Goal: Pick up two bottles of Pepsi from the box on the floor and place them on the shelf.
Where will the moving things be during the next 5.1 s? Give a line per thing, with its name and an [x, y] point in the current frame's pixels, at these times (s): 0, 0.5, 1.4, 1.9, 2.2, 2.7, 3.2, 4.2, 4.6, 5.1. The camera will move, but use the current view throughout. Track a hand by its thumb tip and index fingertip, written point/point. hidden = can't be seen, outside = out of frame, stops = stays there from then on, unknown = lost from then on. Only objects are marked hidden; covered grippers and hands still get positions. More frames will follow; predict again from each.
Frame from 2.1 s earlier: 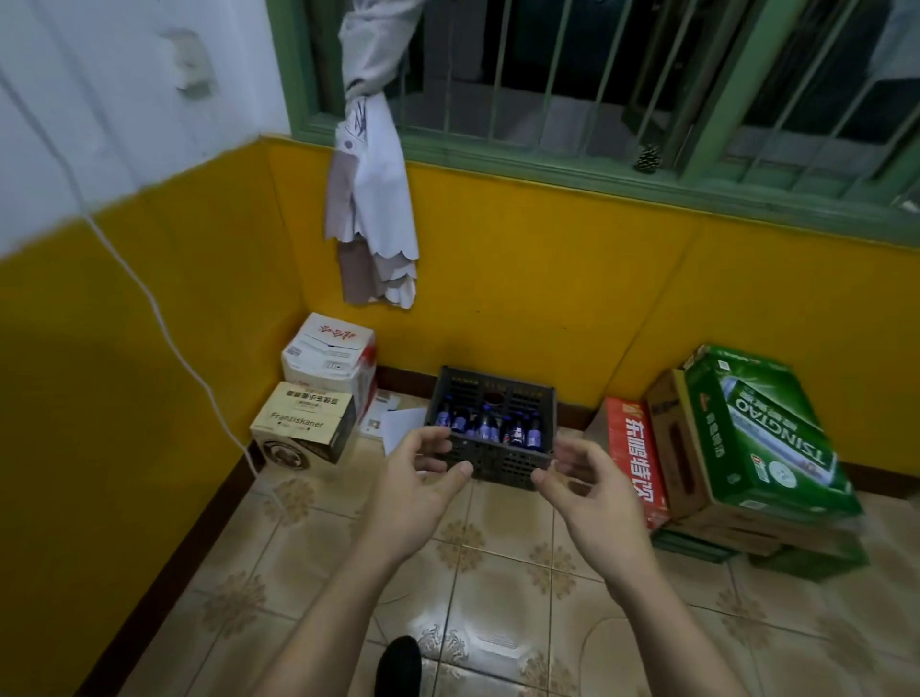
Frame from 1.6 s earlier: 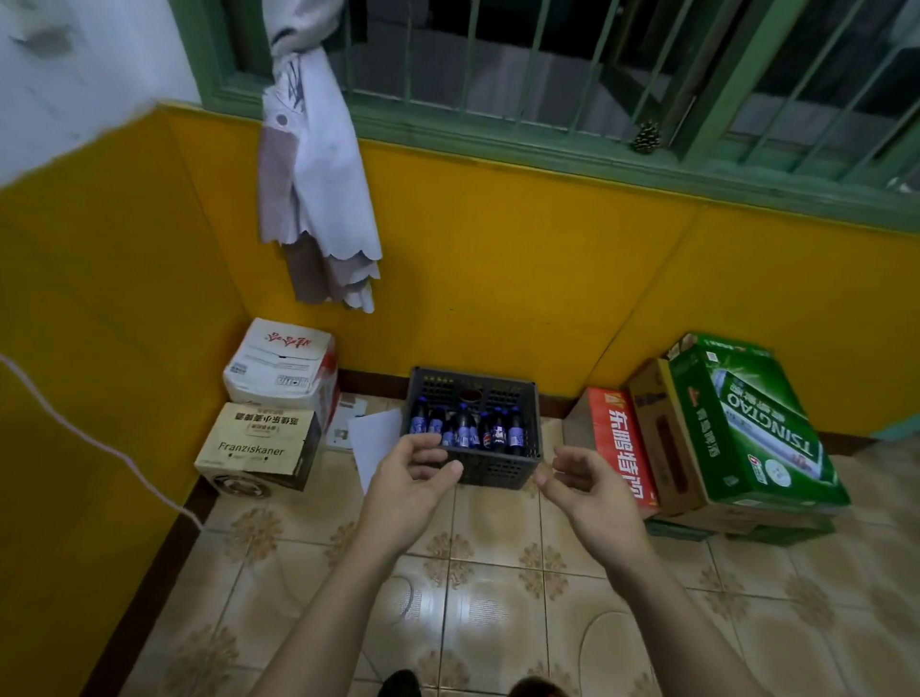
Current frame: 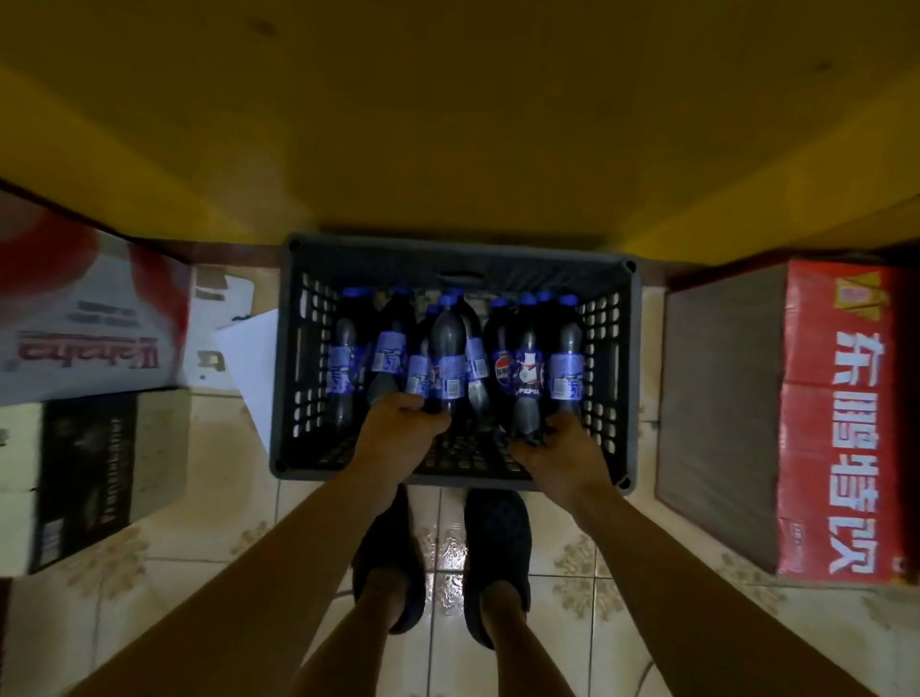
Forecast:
Pepsi bottle with blue cap: [450, 362] [448, 359] [449, 370] [433, 466] hidden hidden hidden hidden hidden hidden
Pepsi bottle with blue cap: [528, 369] [525, 363] [515, 376] [563, 417] hidden hidden hidden hidden hidden hidden
left hand: [448, 415]/[427, 402] [462, 403]/[428, 386] [466, 377]/[455, 389] [505, 545]/[490, 474] unknown
right hand: [508, 441]/[535, 424] [489, 402]/[536, 394] [488, 399]/[496, 399] [497, 495]/[515, 437] unknown

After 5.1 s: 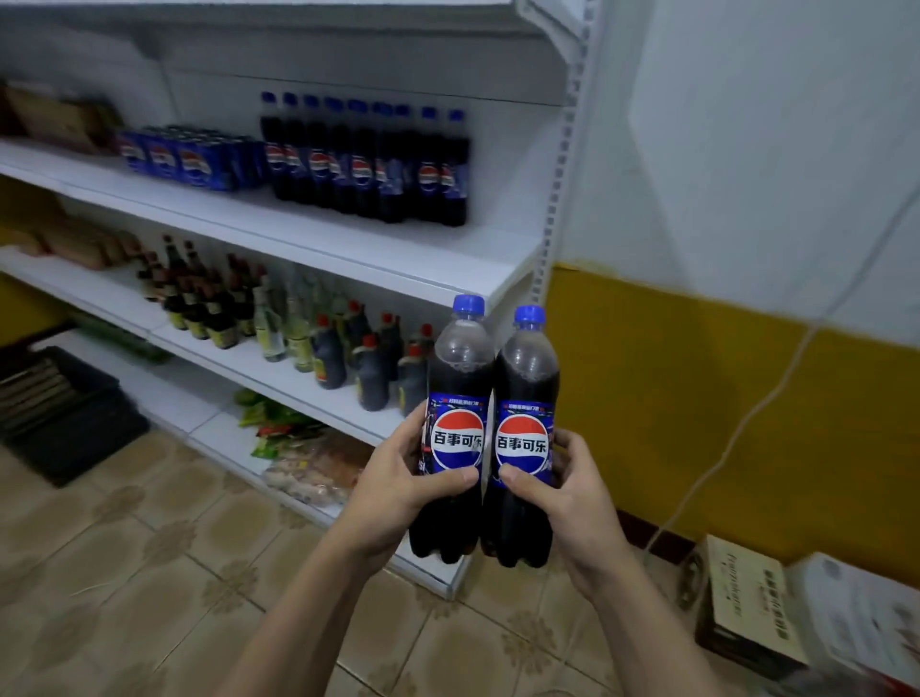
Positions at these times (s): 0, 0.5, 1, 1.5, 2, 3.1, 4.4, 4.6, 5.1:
Pepsi bottle with blue cap: [454, 431] [308, 303] [346, 173] [381, 173] [392, 169] [394, 156] [380, 149] hidden hidden
Pepsi bottle with blue cap: [522, 437] [364, 302] [387, 174] [408, 170] [408, 164] [417, 160] [402, 146] hidden hidden
left hand: [479, 483]/[465, 409] [343, 350]/[329, 292] [367, 215]/[359, 182] [393, 212]/[384, 181] [400, 204]/[395, 183] [401, 200]/[395, 200] [479, 277]/[497, 259] [539, 343]/[559, 320] [665, 542]/[697, 524]
right hand: [491, 472]/[531, 426] [356, 340]/[394, 303] [382, 211]/[405, 187] [400, 207]/[424, 181] [404, 207]/[435, 177] [411, 196]/[457, 184] [503, 293]/[522, 282] [563, 368]/[588, 355] [687, 632]/[741, 647]

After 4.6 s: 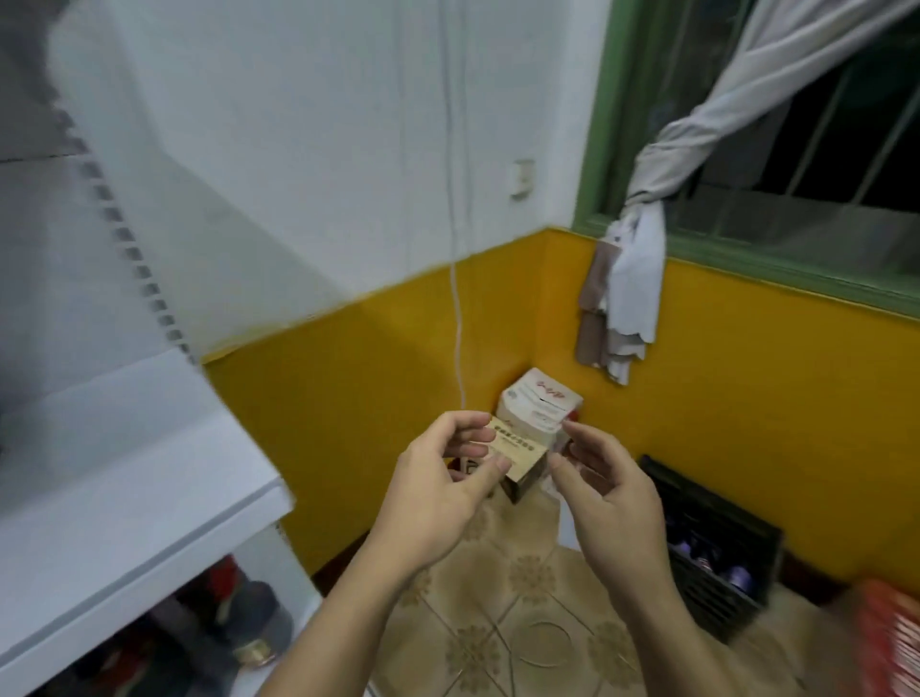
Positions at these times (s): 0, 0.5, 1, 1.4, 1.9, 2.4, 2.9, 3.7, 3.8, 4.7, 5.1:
Pepsi bottle with blue cap: hidden hidden [636, 503] [636, 503] [636, 503] [636, 503] [636, 503] [640, 506] [641, 510] [709, 477] [748, 404]
Pepsi bottle with blue cap: hidden hidden [744, 575] [744, 575] [744, 575] [744, 575] [744, 575] [732, 573] [733, 575] [734, 504] [778, 420]
left hand: [508, 454]/[493, 414] [706, 478]/[695, 447] [690, 431]/[683, 417] [683, 398]/[679, 392] [708, 414]/[701, 411] [706, 462]/[697, 459] [665, 510]/[651, 510] [648, 529]/[626, 506] [647, 530]/[628, 508] [715, 481]/[709, 494] [751, 411]/[746, 422]
right hand: [551, 451]/[562, 418] [771, 507]/[780, 479] [758, 473]/[770, 462] [751, 445]/[764, 445] [783, 465]/[792, 475] [771, 500]/[776, 509] [725, 550]/[731, 558] [715, 578]/[744, 584] [710, 579]/[741, 586] [725, 503]/[727, 507] [776, 415]/[764, 432]

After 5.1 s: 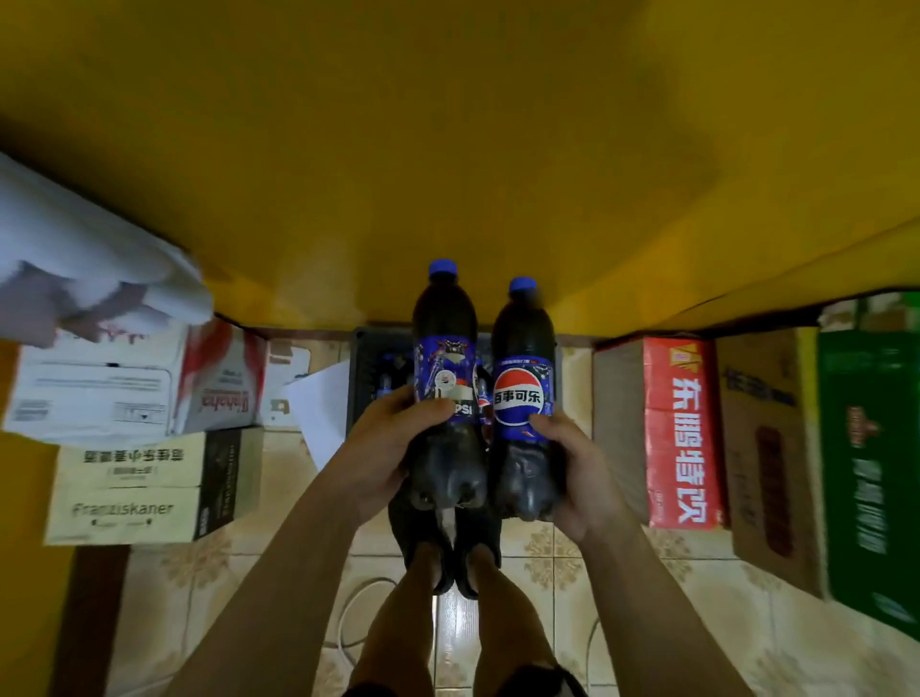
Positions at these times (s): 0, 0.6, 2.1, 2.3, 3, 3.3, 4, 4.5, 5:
Pepsi bottle with blue cap: [446, 385] [422, 586] hidden hidden hidden hidden hidden hidden hidden
Pepsi bottle with blue cap: [522, 400] [783, 575] hidden hidden hidden hidden hidden hidden hidden
left hand: [459, 415]/[460, 396] outside/[511, 453] unknown
right hand: [517, 432]/[501, 399] [652, 686]/[602, 438] unknown

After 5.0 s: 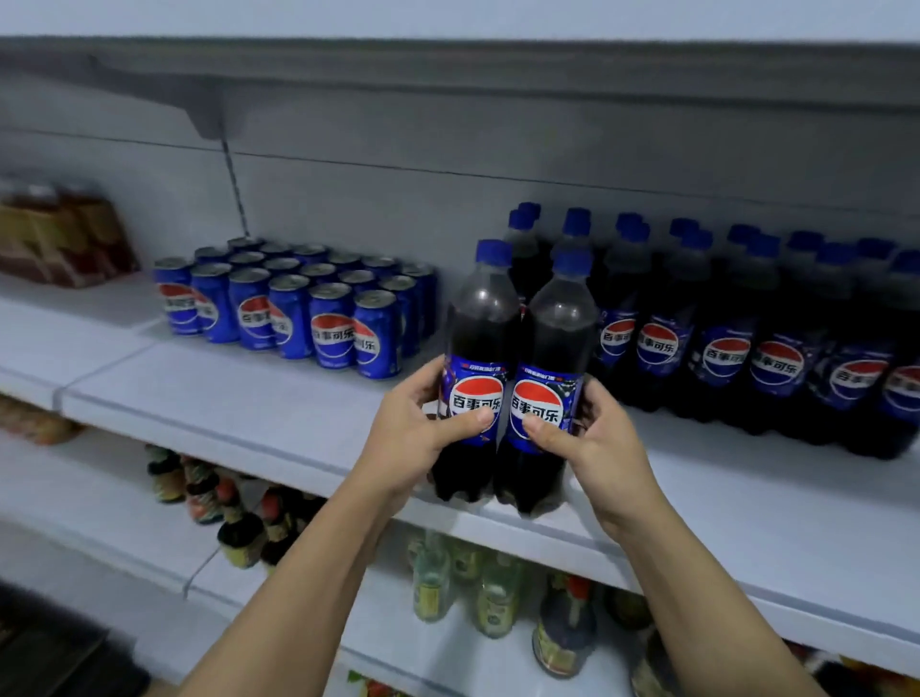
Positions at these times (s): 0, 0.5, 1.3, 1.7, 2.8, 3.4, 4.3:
Pepsi bottle with blue cap: [476, 377] [481, 328] [502, 315] [500, 313] [591, 350] hidden hidden
Pepsi bottle with blue cap: [546, 384] [537, 339] [557, 323] [555, 322] [635, 356] hidden hidden
left hand: [498, 421]/[477, 363] [491, 387]/[477, 330] [501, 368]/[488, 325] [514, 376]/[470, 323] outside unknown
right hand: [523, 424]/[545, 375] [521, 406]/[544, 351] [543, 383]/[567, 348] [534, 384]/[568, 346] outside unknown

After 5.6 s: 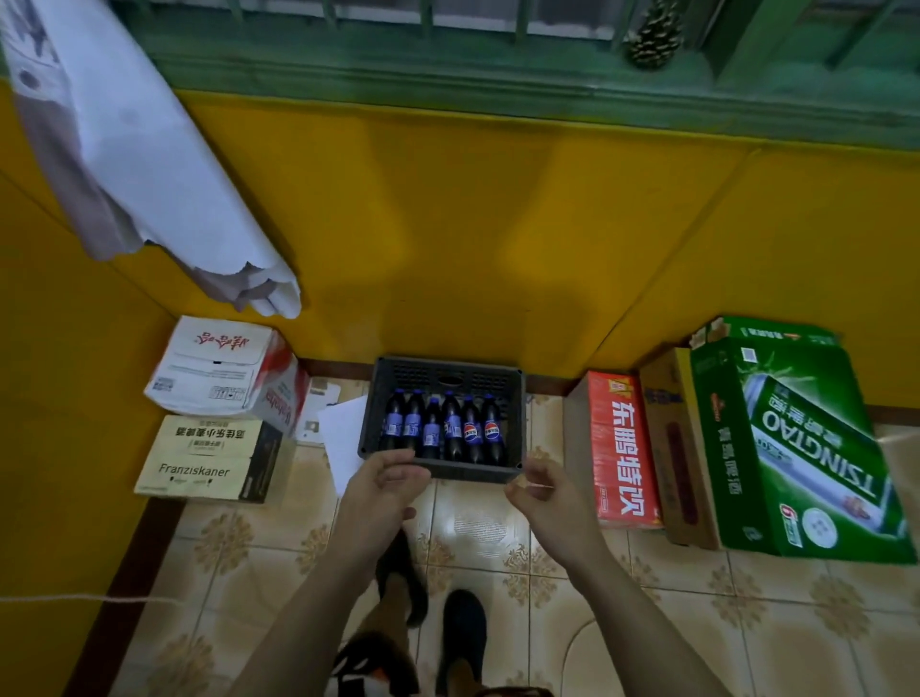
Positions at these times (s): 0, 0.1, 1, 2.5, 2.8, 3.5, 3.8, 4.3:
Pepsi bottle with blue cap: [471, 428] [471, 428] [471, 428] [470, 427] [471, 428] [480, 428] [475, 419] [474, 384]
Pepsi bottle with blue cap: [492, 428] [492, 428] [492, 428] [492, 429] [496, 426] [497, 423] [496, 420] [503, 389]
left hand: [424, 471]/[418, 455] [424, 451]/[419, 438] [432, 382]/[426, 379] [468, 439]/[462, 433] [479, 439]/[469, 430] [491, 432]/[478, 433] [481, 422]/[481, 425] [477, 394]/[479, 391]
right hand: [504, 480]/[519, 460] [499, 462]/[513, 446] [476, 391]/[480, 390] [482, 435]/[501, 429] [484, 426]/[497, 423] [487, 421]/[494, 421] [485, 419]/[489, 424] [489, 389]/[499, 389]

